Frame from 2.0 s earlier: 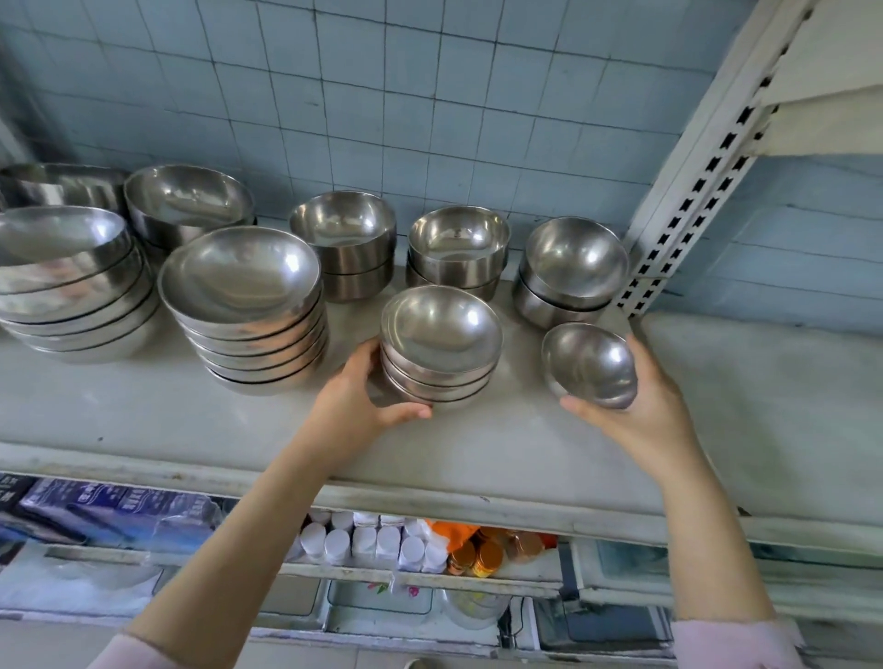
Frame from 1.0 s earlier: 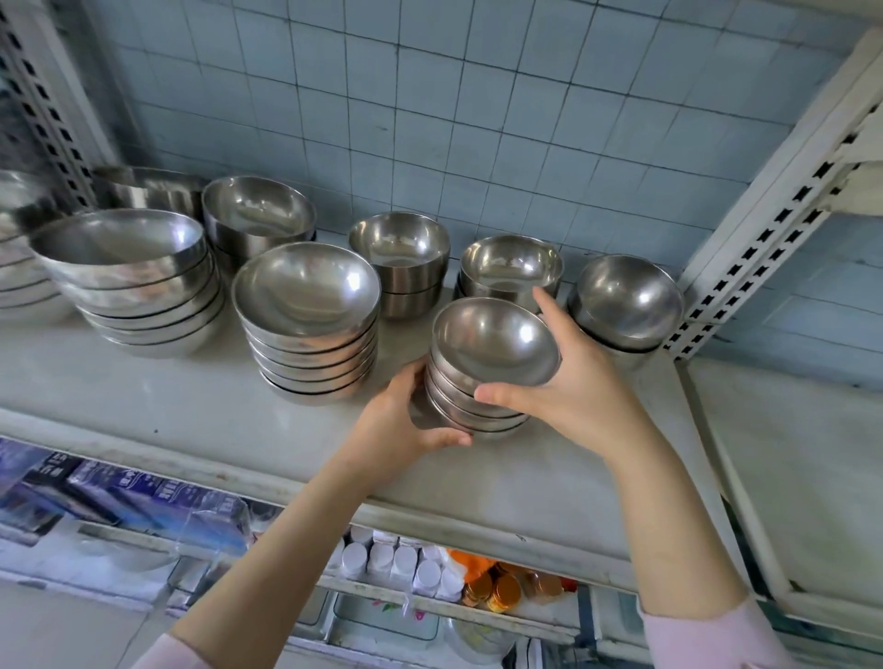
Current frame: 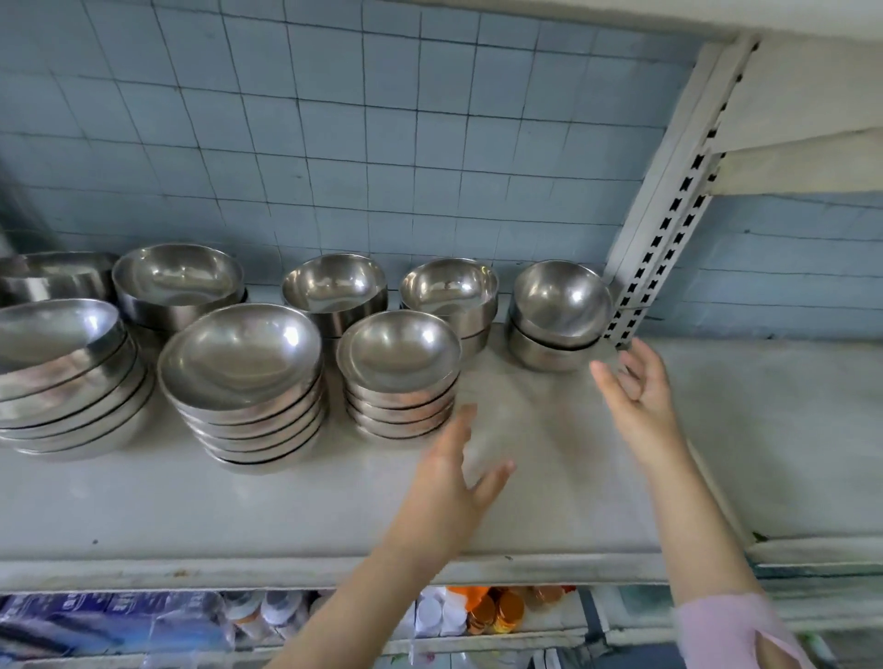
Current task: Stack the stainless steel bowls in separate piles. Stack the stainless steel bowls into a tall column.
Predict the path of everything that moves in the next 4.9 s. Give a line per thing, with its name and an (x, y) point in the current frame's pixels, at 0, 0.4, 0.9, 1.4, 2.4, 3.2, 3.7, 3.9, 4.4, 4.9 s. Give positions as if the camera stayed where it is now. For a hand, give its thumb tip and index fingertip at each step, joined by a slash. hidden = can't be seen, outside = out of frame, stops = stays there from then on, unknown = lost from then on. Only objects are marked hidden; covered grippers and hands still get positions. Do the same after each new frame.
deep straight-sided steel bowl: (561, 303) (575, 301) (667, 370) (656, 373) (619, 455) stops
deep straight-sided steel bowl: (549, 355) (560, 352) (635, 432) (612, 434) (576, 472) stops
deep straight-sided steel bowl: (450, 292) (450, 292) (450, 292) (453, 298) (535, 326) (653, 388) (572, 352) stops
deep straight-sided steel bowl: (469, 342) (469, 342) (469, 342) (469, 342) (469, 342) (469, 342) (469, 342) (501, 363) (531, 297) (667, 365)
left hand: (513, 460)/(479, 403) (525, 357)/(433, 336) (529, 367)/(439, 347) (490, 332)/(411, 339) (581, 361)/(480, 311) (680, 446)/(591, 339) (557, 415)/(479, 358) (547, 403)/(457, 353) (581, 332)/(478, 296) (703, 408)/(628, 314)
right hand: (585, 363)/(626, 339) (551, 362)/(588, 294) (658, 443)/(682, 328) (673, 432)/(665, 334) (646, 480)/(681, 393) (622, 485)/(654, 406) (608, 489)/(645, 424) (611, 484)/(657, 416) (625, 485)/(657, 420) (624, 485)/(661, 409)

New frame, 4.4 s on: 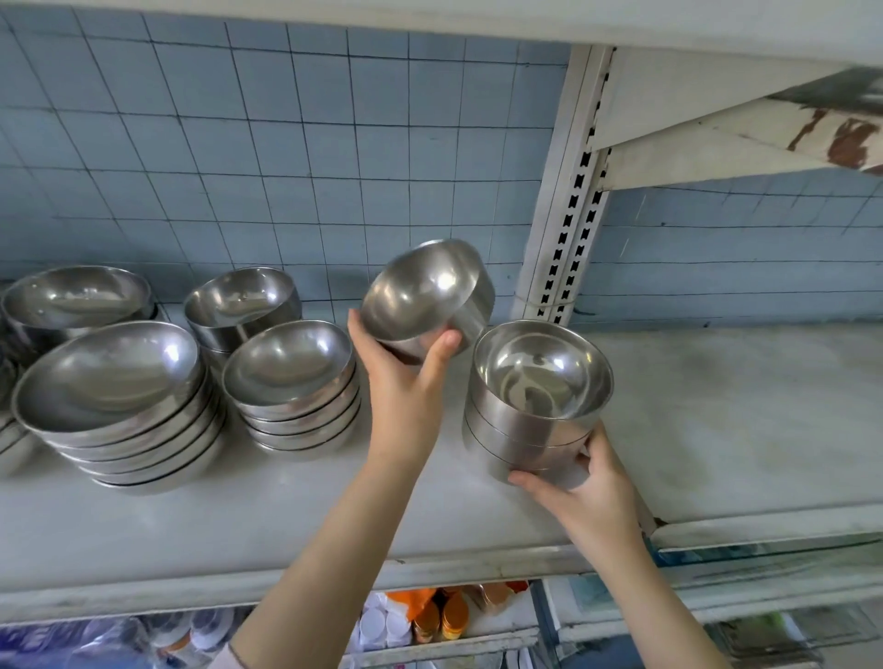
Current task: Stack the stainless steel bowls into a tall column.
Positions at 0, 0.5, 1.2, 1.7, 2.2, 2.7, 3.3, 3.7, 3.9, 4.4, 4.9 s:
deep straight-sided steel bowl: (428, 299) (544, 356) (462, 276) stops
deep straight-sided steel bowl: (241, 303) (241, 303) (257, 304) (245, 242) (465, 265) (463, 245) (461, 224) stops
deep straight-sided steel bowl: (214, 357) (214, 357) (214, 357) (214, 357) (214, 357) (214, 357) (214, 357) (214, 357) (214, 357) (216, 312) (238, 318)
deep straight-sided steel bowl: (77, 303) (77, 303) (77, 303) (77, 303) (77, 303) (77, 303) (77, 303) (77, 303) (77, 303) (97, 298) (112, 307)
left hand: (457, 331)/(366, 301) (560, 398)/(500, 310) (312, 291)/(232, 279) (301, 254)/(205, 201) (511, 278)/(465, 207) (503, 250)/(448, 177) (398, 288)/(362, 250) (250, 295)/(222, 251) (130, 276)/(108, 237) (142, 315)/(74, 250) (136, 319)/(86, 265)
right hand: (512, 480)/(560, 413) (510, 480)/(561, 402) (439, 415)/(484, 349) (433, 408)/(478, 350) (432, 407)/(479, 350) (443, 385)/(475, 332) (470, 352)/(480, 334) (403, 306)/(399, 298) (260, 279)/(267, 263) (165, 298)/(245, 313) (179, 328)/(254, 314)

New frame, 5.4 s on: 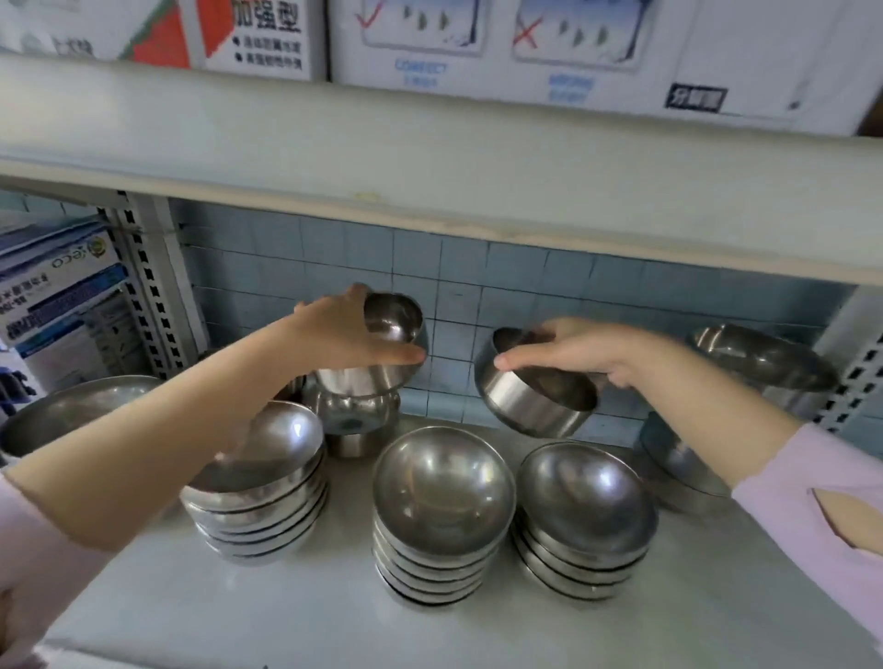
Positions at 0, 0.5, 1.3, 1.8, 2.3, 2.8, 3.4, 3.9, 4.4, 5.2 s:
deep straight-sided steel bowl: (535, 385) (828, 570) outside (803, 660) stops
deep straight-sided steel bowl: (373, 345) (685, 428) outside (857, 628) stops
deep straight-sided steel bowl: (353, 418) (353, 418) (353, 418) (353, 418) (353, 418) (353, 418) (347, 404) (360, 401) (369, 387) (724, 465)
deep straight-sided steel bowl: (251, 371) (251, 371) (251, 371) (251, 371) (251, 371) (251, 371) (256, 374) (213, 327) (222, 331) (531, 383)
left hand: (429, 355)/(378, 304) (760, 466)/(667, 357) outside/(860, 525) outside/(830, 511) (573, 463)/(475, 365) (262, 366)/(235, 306) (280, 379)/(253, 363) (231, 333)/(208, 302) (237, 324)/(218, 298) (575, 400)/(531, 359)
right hand: (490, 367)/(517, 356) (854, 609)/(748, 506) outside/(860, 617) outside/(867, 574) (719, 470)/(679, 403) (356, 370)/(387, 351) (313, 371)/(371, 386) (300, 387)/(349, 389) (306, 382)/(369, 366) (675, 489)/(656, 367)

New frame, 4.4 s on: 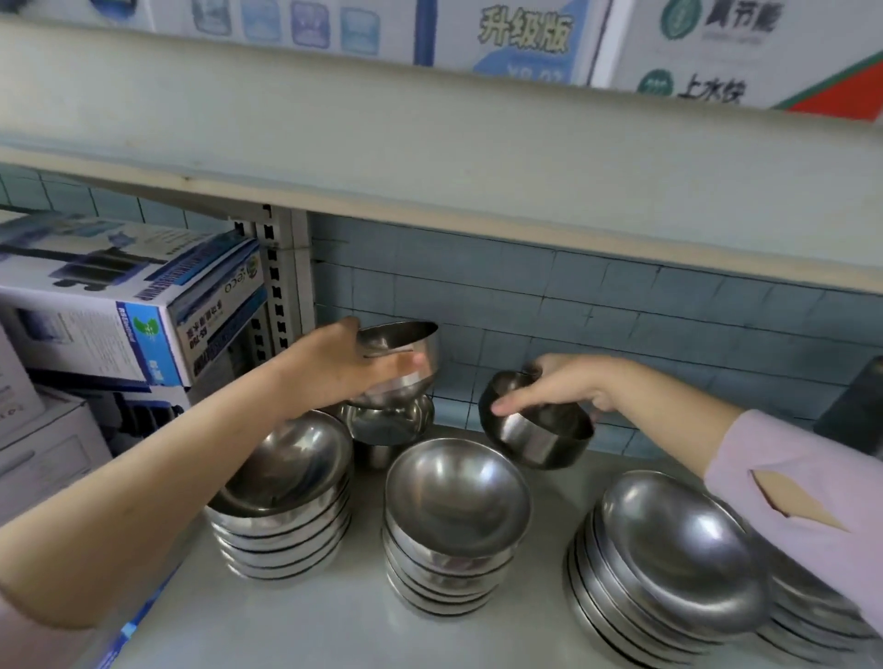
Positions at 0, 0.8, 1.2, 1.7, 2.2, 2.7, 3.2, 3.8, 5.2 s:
deep straight-sided steel bowl: (535, 421) outside outside outside outside stops
deep straight-sided steel bowl: (390, 361) (865, 445) outside outside outside outside outside stops
deep straight-sided steel bowl: (388, 428) (388, 428) (388, 428) (388, 428) (388, 428) (388, 428) (388, 428) (388, 428) (374, 411)
left hand: (428, 358)/(369, 323) outside/(876, 424) outside outside outside outside outside (424, 479)/(350, 366) (322, 524)/(320, 403)
right hand: (486, 418)/(518, 395) outside outside outside outside outside outside (565, 415)/(538, 359) (362, 458)/(381, 364)

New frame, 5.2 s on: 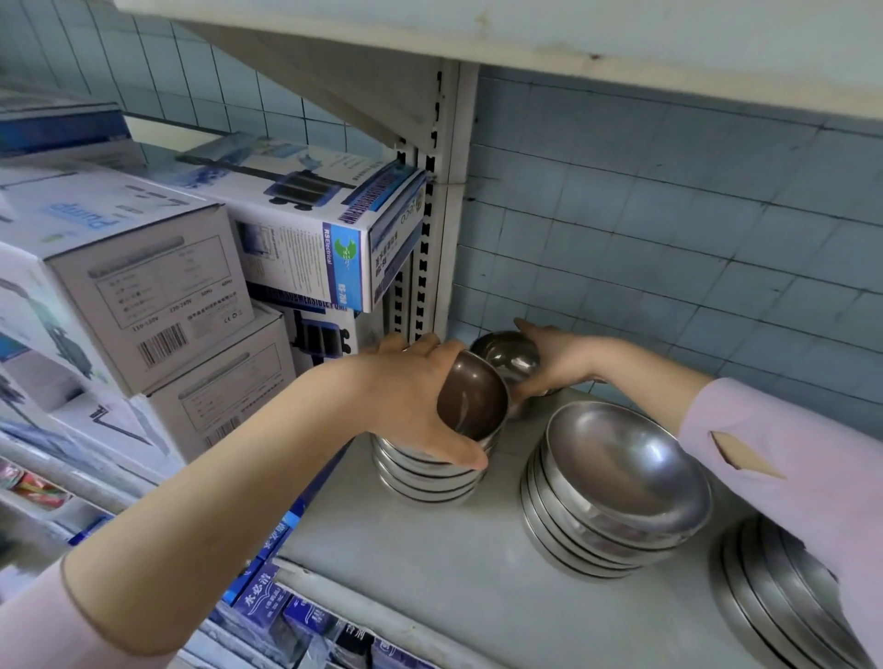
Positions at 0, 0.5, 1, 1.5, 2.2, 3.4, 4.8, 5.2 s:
deep straight-sided steel bowl: (505, 361) (625, 329) outside hidden outside outside outside outside
left hand: (481, 464)/(469, 347) (544, 424)/(494, 295) outside unknown
right hand: (500, 407)/(513, 315) (647, 389)/(618, 252) outside unknown

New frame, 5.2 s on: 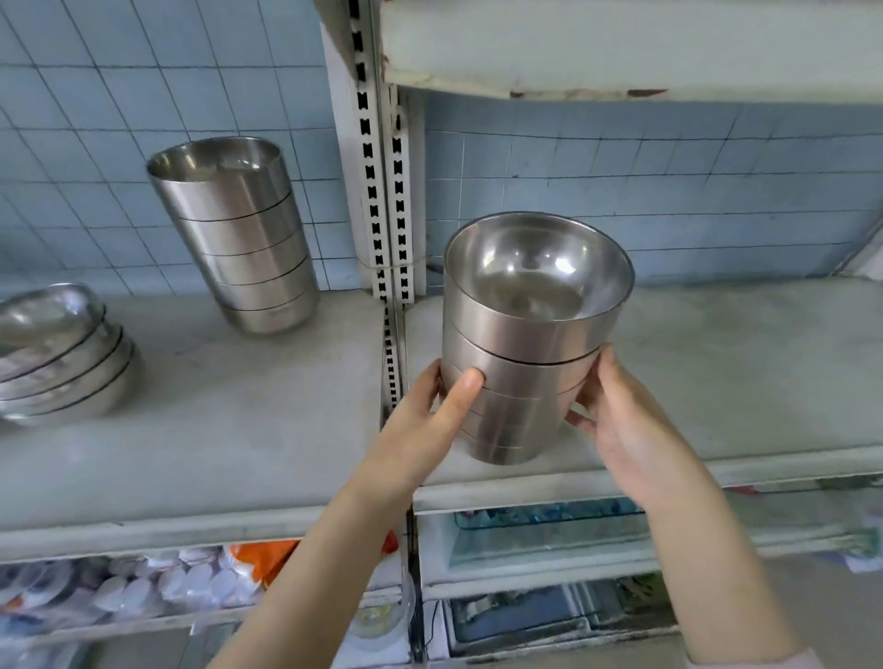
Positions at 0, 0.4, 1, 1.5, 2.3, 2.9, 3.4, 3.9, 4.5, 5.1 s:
deep straight-sided steel bowl: (259, 290) (259, 290) (259, 290) (259, 290) (259, 290) (259, 290) (259, 290) (277, 300) (271, 363) (483, 393)
deep straight-sided steel bowl: (270, 316) (270, 316) (270, 316) (270, 316) (270, 316) (270, 316) (270, 316) (292, 325) (290, 389) (488, 419)
deep straight-sided steel bowl: (248, 263) (248, 263) (248, 263) (248, 263) (248, 263) (248, 263) (248, 263) (265, 275) (256, 336) (485, 372)
deep straight-sided steel bowl: (237, 232) (237, 232) (237, 232) (237, 232) (237, 232) (237, 232) (237, 232) (256, 244) (247, 302) (490, 340)
deep straight-sided steel bowl: (218, 177) (218, 177) (218, 177) (218, 177) (218, 177) (218, 177) (218, 177) (226, 178) (209, 225) (498, 253)
deep straight-sided steel bowl: (502, 448) (513, 444) (499, 369) (489, 319) (480, 318) (480, 318) (480, 318) (480, 318) (480, 318) hidden
deep straight-sided steel bowl: (508, 429) (511, 416) (502, 345) (485, 293) (482, 293) (482, 293) (482, 293) (482, 293) (482, 293) hidden
deep straight-sided steel bowl: (513, 408) (512, 384) (503, 316) (485, 266) (475, 265) stops
deep straight-sided steel bowl: (521, 377) (523, 344) (507, 282) (487, 235) (477, 234) stops
deep straight-sided steel bowl: (537, 284) (532, 266) (512, 216) (491, 183) stops
left hand: (482, 374)/(485, 377) (516, 444)/(465, 351) (502, 367)/(469, 304) (487, 312)/(457, 275) (461, 205)/(433, 182) (462, 207)/(431, 174) (374, 294)/(345, 251) (263, 301)/(220, 258) (231, 370)/(211, 308) (489, 409)/(432, 325)
right hand: (597, 341)/(540, 343) (527, 367)/(614, 235) (508, 288)/(570, 190) (487, 236)/(547, 163) (501, 187)/(533, 163) (501, 184)/(530, 161) (496, 230)/(523, 196) (233, 230)/(289, 200) (226, 308)/(272, 260) (521, 350)/(559, 292)

